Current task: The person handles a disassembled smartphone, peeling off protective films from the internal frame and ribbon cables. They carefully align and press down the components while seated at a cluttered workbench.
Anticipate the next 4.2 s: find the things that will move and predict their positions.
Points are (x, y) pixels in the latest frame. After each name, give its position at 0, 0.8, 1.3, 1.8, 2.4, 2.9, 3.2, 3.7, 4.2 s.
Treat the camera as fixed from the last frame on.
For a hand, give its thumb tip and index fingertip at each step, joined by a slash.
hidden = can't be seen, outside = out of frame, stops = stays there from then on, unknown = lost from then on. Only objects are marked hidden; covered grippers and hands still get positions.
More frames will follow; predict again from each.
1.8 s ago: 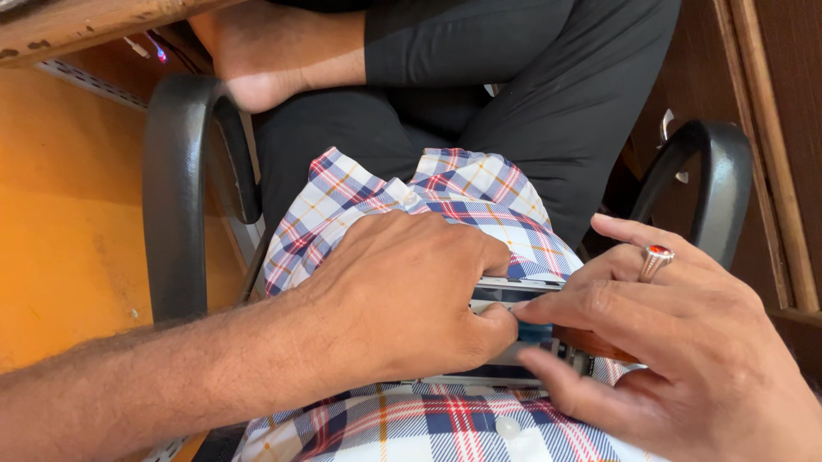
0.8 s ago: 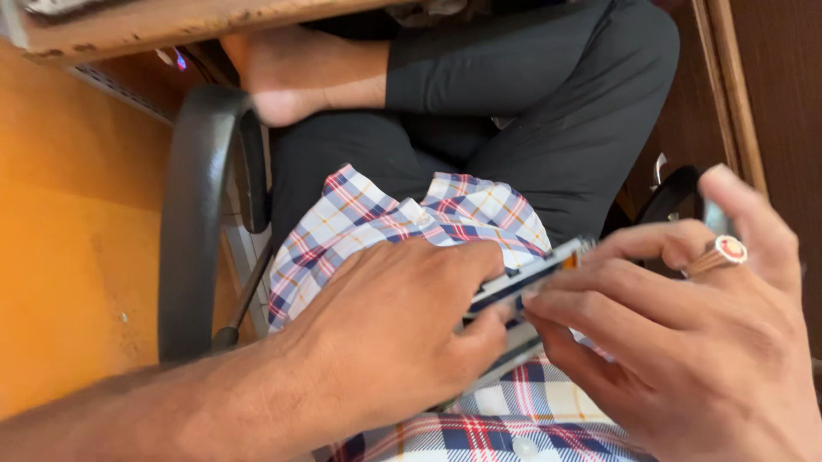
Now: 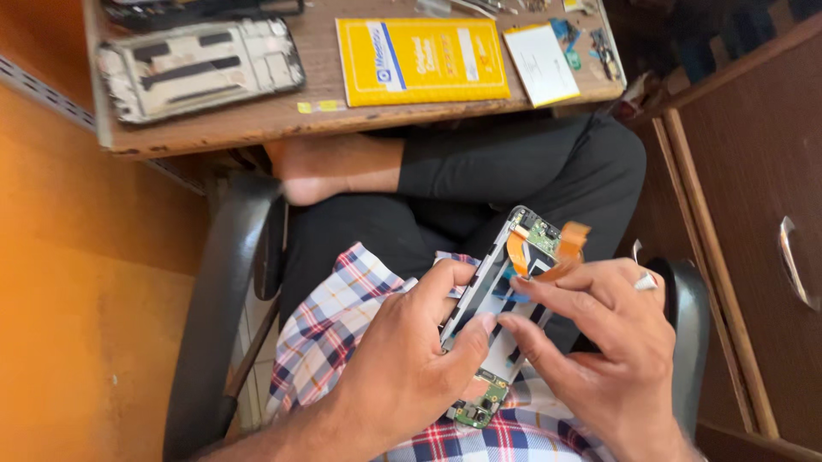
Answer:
opened smartphone with orange ribbon cable: (498, 316) (521, 333) (516, 338) (514, 341) (517, 343) (516, 344) (518, 344) (524, 355) (532, 372)
blue protective film strip: (514, 289) (530, 305) (525, 308) (524, 310) (528, 315) (527, 313) (531, 312) (542, 333) (554, 359)
left hand: (482, 328)/(481, 292) (508, 343)/(497, 307) (504, 346)/(494, 314) (501, 347)/(490, 320) (504, 350)/(498, 318) (502, 353)/(494, 317) (503, 355)/(495, 318) (506, 366)/(498, 347) (530, 356)/(499, 357)
right hand: (509, 325)/(534, 289) (534, 320)/(543, 300) (525, 323)/(537, 304) (525, 316)/(537, 303) (529, 324)/(542, 310) (527, 321)/(543, 310) (531, 320)/(544, 307) (541, 340)/(557, 324) (545, 359)/(563, 337)

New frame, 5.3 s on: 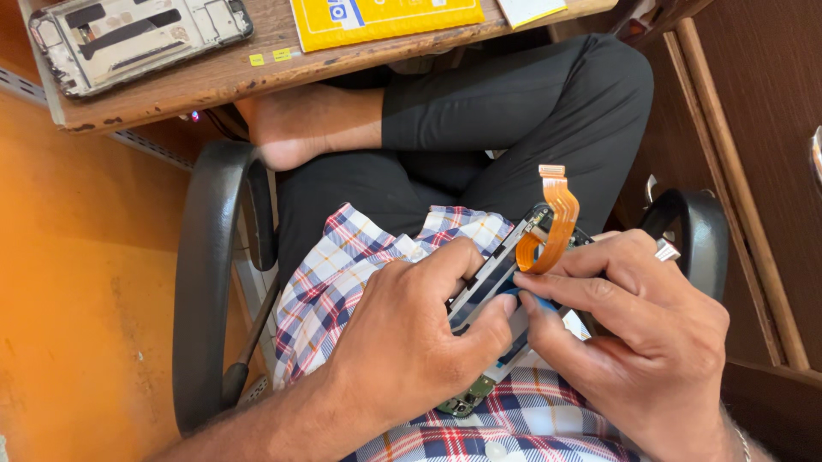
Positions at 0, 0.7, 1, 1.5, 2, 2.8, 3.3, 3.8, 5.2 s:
blue protective film strip: (534, 299) (529, 300) (527, 300) (524, 297) (526, 306) (532, 313) (531, 309) (531, 299) (538, 275)
right hand: (531, 302)/(533, 271) (521, 301)/(538, 280) (519, 303)/(542, 285) (521, 300)/(544, 282) (521, 309)/(543, 289) (523, 315)/(549, 296) (526, 314)/(548, 296) (534, 306)/(558, 284) (554, 290)/(581, 269)

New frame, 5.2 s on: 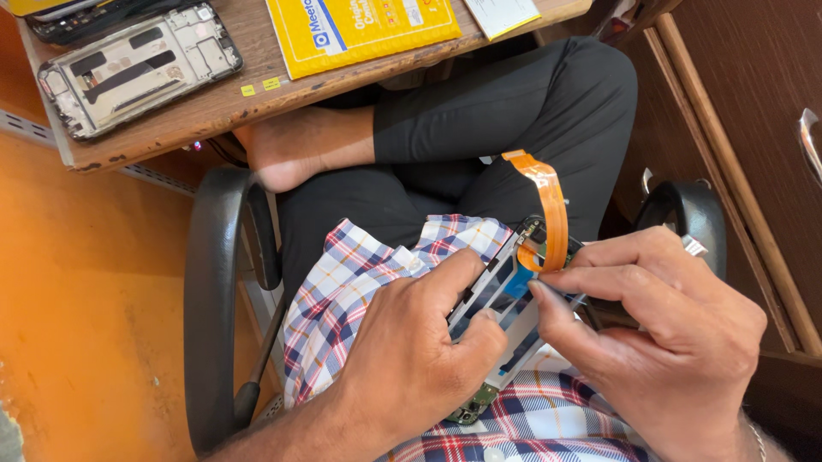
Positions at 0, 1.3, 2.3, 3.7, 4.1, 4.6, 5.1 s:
opened smartphone with orange ribbon cable: (507, 321) (500, 311) (500, 313) (498, 304) (503, 303) (502, 303) (494, 304)
blue protective film strip: (523, 280) (541, 259) (551, 269) (544, 275) (550, 280) (539, 291) (517, 285)
left hand: (483, 318)/(472, 301) (490, 308)/(491, 260) (481, 294)/(489, 253) (482, 292)/(476, 250) (480, 292)/(478, 251) (478, 289)/(478, 251) (481, 289)/(468, 241)
right hand: (540, 293)/(563, 271) (546, 261)/(561, 242) (544, 274)/(562, 255) (535, 286)/(537, 268) (544, 284)/(551, 263) (531, 287)/(547, 268) (521, 293)/(530, 275)

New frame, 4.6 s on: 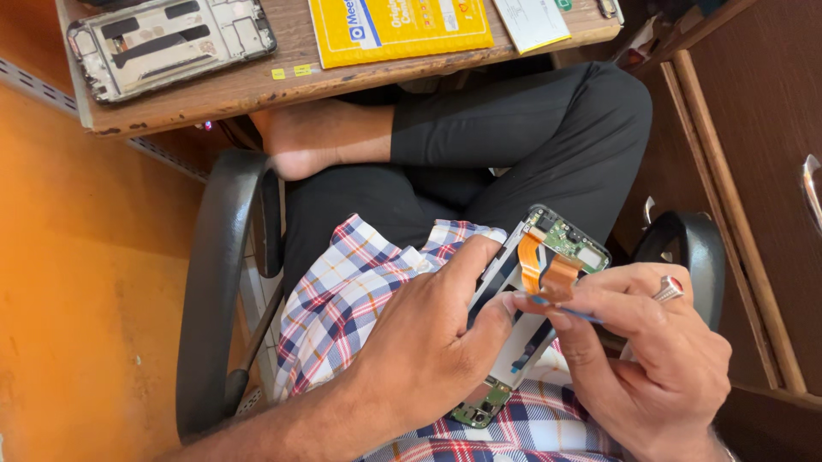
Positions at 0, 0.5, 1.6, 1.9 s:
blue protective film strip: (563, 309) (538, 302) (581, 279) (563, 281)
left hand: (503, 301)/(501, 263) (504, 302)/(492, 253) (501, 331)/(487, 262) (508, 335)/(487, 262)
right hand: (553, 305)/(573, 288) (540, 310)/(554, 293) (541, 315)/(581, 264) (578, 295)/(587, 265)

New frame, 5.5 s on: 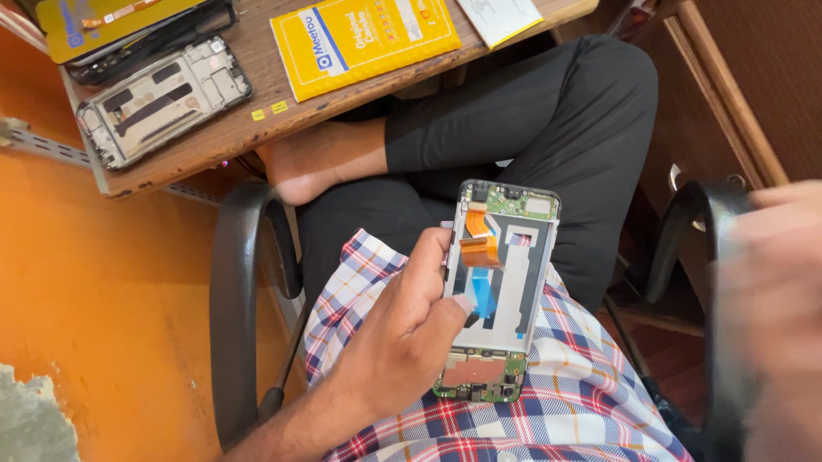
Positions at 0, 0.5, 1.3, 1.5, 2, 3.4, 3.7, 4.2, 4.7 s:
opened smartphone with orange ribbon cable: (496, 293) (486, 297) (487, 304) (487, 303) (489, 312) (495, 318) (496, 318) (488, 329) (461, 317)
blue protective film strip: (482, 293) (484, 291) (496, 284) (511, 261) (508, 212) (518, 192) (530, 188) outside outside
left hand: (459, 299)/(473, 247) (451, 317)/(466, 219) (472, 244)/(474, 213) (472, 229)/(468, 216) (473, 234)/(469, 228) (480, 234)/(482, 232) (481, 233)/(481, 232) (462, 251)/(467, 240) (414, 271)/(428, 239)
right hand: (604, 277)/(641, 236) (499, 297)/(490, 282) (500, 283)/(502, 272) (514, 262)/(522, 244) (512, 215)/(521, 201) (520, 196)/(530, 193) (531, 188)/(539, 185) outside outside

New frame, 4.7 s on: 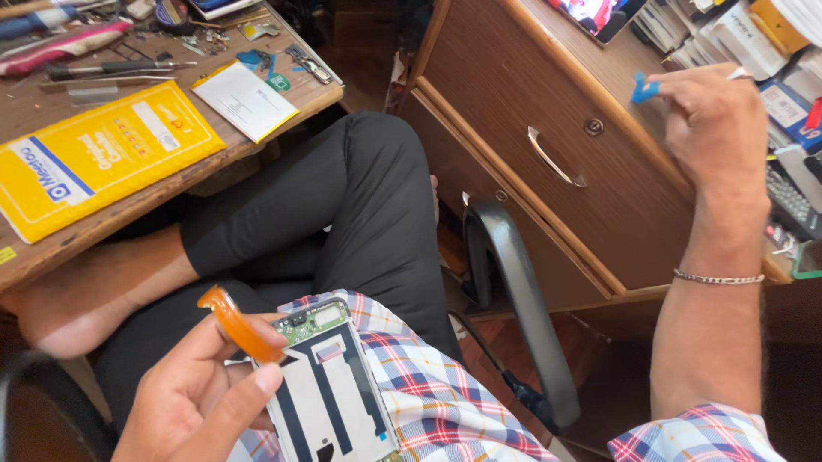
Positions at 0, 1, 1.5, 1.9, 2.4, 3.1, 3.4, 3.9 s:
opened smartphone with orange ribbon cable: (331, 404) (335, 277) (341, 275) (317, 217) (328, 213) (333, 222) stops
left hand: (263, 379)/(272, 336) (236, 338)/(195, 280) (291, 353)/(304, 315) (306, 345)/(326, 323) (319, 362)/(332, 324) (325, 363)/(337, 331) (321, 362)/(336, 331) (311, 363)/(325, 329)
right hand: (677, 92)/(660, 88) (408, 297)/(390, 235) (392, 245)/(360, 166) (359, 358)/(374, 327) (349, 347)/(354, 309) (350, 341)/(352, 306) (344, 344)/(348, 307) (343, 350)/(348, 310)

